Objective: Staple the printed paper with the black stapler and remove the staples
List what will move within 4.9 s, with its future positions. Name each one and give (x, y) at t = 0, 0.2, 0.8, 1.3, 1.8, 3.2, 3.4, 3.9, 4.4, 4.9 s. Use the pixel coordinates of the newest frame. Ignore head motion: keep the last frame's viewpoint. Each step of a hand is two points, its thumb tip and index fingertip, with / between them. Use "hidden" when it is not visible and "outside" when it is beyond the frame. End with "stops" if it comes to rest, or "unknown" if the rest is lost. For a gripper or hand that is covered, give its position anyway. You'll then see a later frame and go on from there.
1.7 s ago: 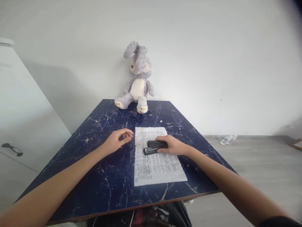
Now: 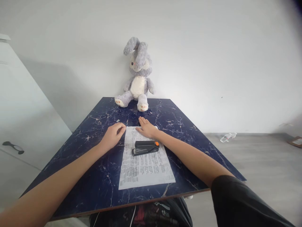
black stapler with orange button: (145, 148) (154, 149) (153, 150) (175, 119) (171, 128) (170, 138) stops
printed white paper: (145, 156) (154, 157) (154, 159) (149, 152) (153, 159) (144, 150) stops
left hand: (126, 128)/(126, 131) (130, 133)/(130, 137) (133, 138)/(135, 131) (129, 132)/(128, 123) (137, 140)/(139, 133) (133, 136)/(131, 129) stops
right hand: (135, 128)/(138, 119) (142, 129)/(144, 119) (151, 150)/(148, 147) (175, 116)/(171, 114) (166, 129)/(165, 129) (168, 144)/(161, 143) unknown

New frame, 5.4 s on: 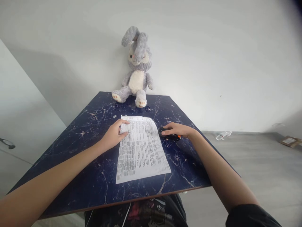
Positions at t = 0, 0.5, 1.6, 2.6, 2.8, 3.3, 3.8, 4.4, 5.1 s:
black stapler with orange button: (169, 134) (163, 127) (148, 138) (147, 139) (148, 138) (143, 132) (148, 134) (146, 138) (146, 137)
left hand: (128, 132)/(129, 125) (133, 142)/(135, 136) (136, 144)/(136, 133) (136, 144)/(139, 134) (136, 142)/(137, 130) (134, 130)/(136, 129) (128, 126)/(128, 123) (138, 148)/(137, 146) (119, 124)/(119, 119)
right hand: (161, 134)/(165, 138) (158, 129)/(157, 124) (150, 144)/(146, 138) (157, 144)/(148, 137) (150, 145)/(149, 141) (149, 135)/(143, 133) (148, 138)/(152, 137) (143, 146)/(140, 146) (167, 124)/(161, 119)

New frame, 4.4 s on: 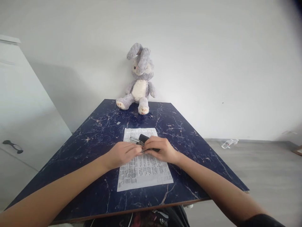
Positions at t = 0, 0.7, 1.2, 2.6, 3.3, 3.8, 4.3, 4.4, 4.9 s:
black stapler with orange button: (148, 144) (149, 144) (149, 144) (148, 143) (149, 143) (146, 147) (156, 149) (164, 149) (172, 149)
printed white paper: (143, 158) (143, 158) (143, 158) (143, 158) (143, 158) (143, 158) (157, 160) (165, 160) (172, 159)
left hand: (141, 155)/(140, 153) (122, 130)/(123, 125) (121, 130)/(124, 129) (137, 145)/(139, 144) (130, 147)/(136, 146) (138, 148)/(140, 143) (129, 135)/(130, 136) (130, 137)/(131, 137) (127, 132)/(128, 135)
right hand: (146, 153)/(142, 153) (170, 131)/(163, 126) (169, 127)/(165, 126) (149, 147)/(145, 139) (150, 146)/(146, 139) (145, 151)/(141, 144) (158, 154)/(157, 150) (165, 155)/(165, 151) (158, 134)/(157, 125)

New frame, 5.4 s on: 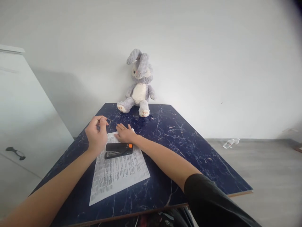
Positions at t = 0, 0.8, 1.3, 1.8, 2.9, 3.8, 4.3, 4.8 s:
black stapler with orange button: (118, 150) (149, 157) (149, 153) (169, 133) (174, 138) (171, 148) (171, 150) (173, 150)
printed white paper: (119, 164) (150, 171) (151, 169) (146, 163) (141, 159) (141, 163) (141, 162) (139, 159)
left hand: (102, 119)/(107, 120) (134, 142)/(133, 138) (133, 140)/(131, 139) (133, 138)/(134, 136) (128, 133)/(131, 131) (131, 134)/(134, 132) (130, 133)/(133, 132) (129, 132)/(131, 131)
right hand: (114, 135)/(115, 128) (145, 137)/(143, 133) (151, 159)/(152, 155) (167, 128)/(165, 129) (173, 142)/(164, 136) (170, 155)/(159, 148) (170, 156)/(160, 151) (169, 156)/(162, 154)

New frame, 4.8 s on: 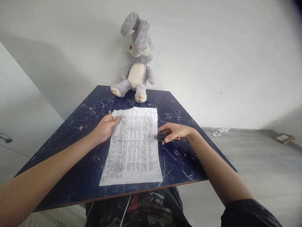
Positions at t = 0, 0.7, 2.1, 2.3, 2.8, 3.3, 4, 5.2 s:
black stapler with orange button: (168, 136) (167, 139) (168, 141) (168, 140) (168, 137) (168, 136) (170, 131) (173, 130)
printed white paper: (134, 145) (132, 142) (130, 138) (130, 138) (131, 143) (131, 149) (131, 154) (131, 156)
left hand: (123, 117)/(125, 116) (120, 115)/(122, 114) (117, 113)/(119, 111) (118, 114)/(119, 111) (121, 116)/(123, 113) (124, 120)/(127, 112) (127, 124)/(129, 114) (128, 125)/(131, 115)
right hand: (164, 143)/(158, 140) (165, 147)/(160, 144) (163, 146)/(158, 148) (163, 146)/(157, 146) (165, 142)/(157, 140) (165, 139)/(159, 138) (168, 134)/(161, 134) (169, 130)/(164, 132)

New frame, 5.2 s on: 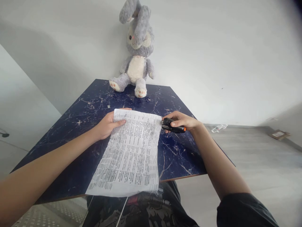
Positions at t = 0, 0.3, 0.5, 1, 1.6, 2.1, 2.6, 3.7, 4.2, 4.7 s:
black stapler with orange button: (173, 126) (173, 126) (173, 126) (168, 117) (146, 125) (148, 129) (146, 128) stops
printed white paper: (131, 151) (131, 151) (131, 151) (137, 143) (141, 143) stops
left hand: (128, 121)/(130, 110) (128, 121)/(131, 110) (128, 120)/(130, 110) (125, 117)/(122, 105) (137, 136)/(139, 123) (136, 139)/(136, 121) (135, 128)/(134, 115) (135, 128)/(139, 119) (125, 117)/(127, 115) (109, 114)/(114, 112)
right hand: (170, 126)/(164, 128) (170, 126)/(164, 128) (167, 125)/(162, 126) (165, 109)/(161, 115) (145, 129)/(145, 123) (159, 133)/(146, 127) (149, 132)/(140, 126) (143, 136)/(138, 128) (155, 117)/(152, 111) (164, 113)/(162, 113)

